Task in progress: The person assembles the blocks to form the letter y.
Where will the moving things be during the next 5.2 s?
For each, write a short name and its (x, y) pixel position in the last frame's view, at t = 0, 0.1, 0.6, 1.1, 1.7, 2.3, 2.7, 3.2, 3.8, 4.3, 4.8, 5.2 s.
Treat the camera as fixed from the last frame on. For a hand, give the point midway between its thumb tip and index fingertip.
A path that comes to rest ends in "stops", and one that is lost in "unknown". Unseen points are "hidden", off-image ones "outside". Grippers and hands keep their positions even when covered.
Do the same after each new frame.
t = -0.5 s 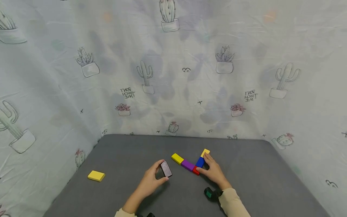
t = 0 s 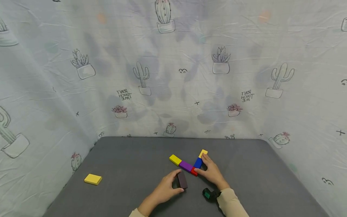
dark brown block: (182, 180) (184, 181) (189, 184) (189, 181) stops
left hand: (182, 181) (184, 182) (188, 185) (187, 183) (188, 182) (185, 180) (169, 174) (127, 168) (75, 179) (80, 185) (85, 183) (87, 183)
right hand: (197, 164) (197, 164) (197, 164) (197, 163) (197, 163) (193, 168) (192, 171) (192, 171) unknown

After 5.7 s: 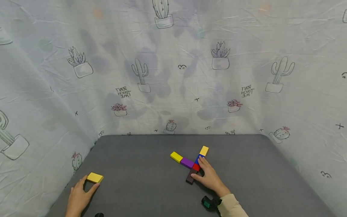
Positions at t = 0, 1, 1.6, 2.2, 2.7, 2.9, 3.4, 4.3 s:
pale yellow block: (95, 178) (93, 179) (93, 180) (101, 178) (117, 176) (127, 175) (156, 182) (181, 193)
left hand: (88, 181) (88, 182) (88, 183) (96, 181) (114, 179) (124, 178) (153, 183) (180, 195)

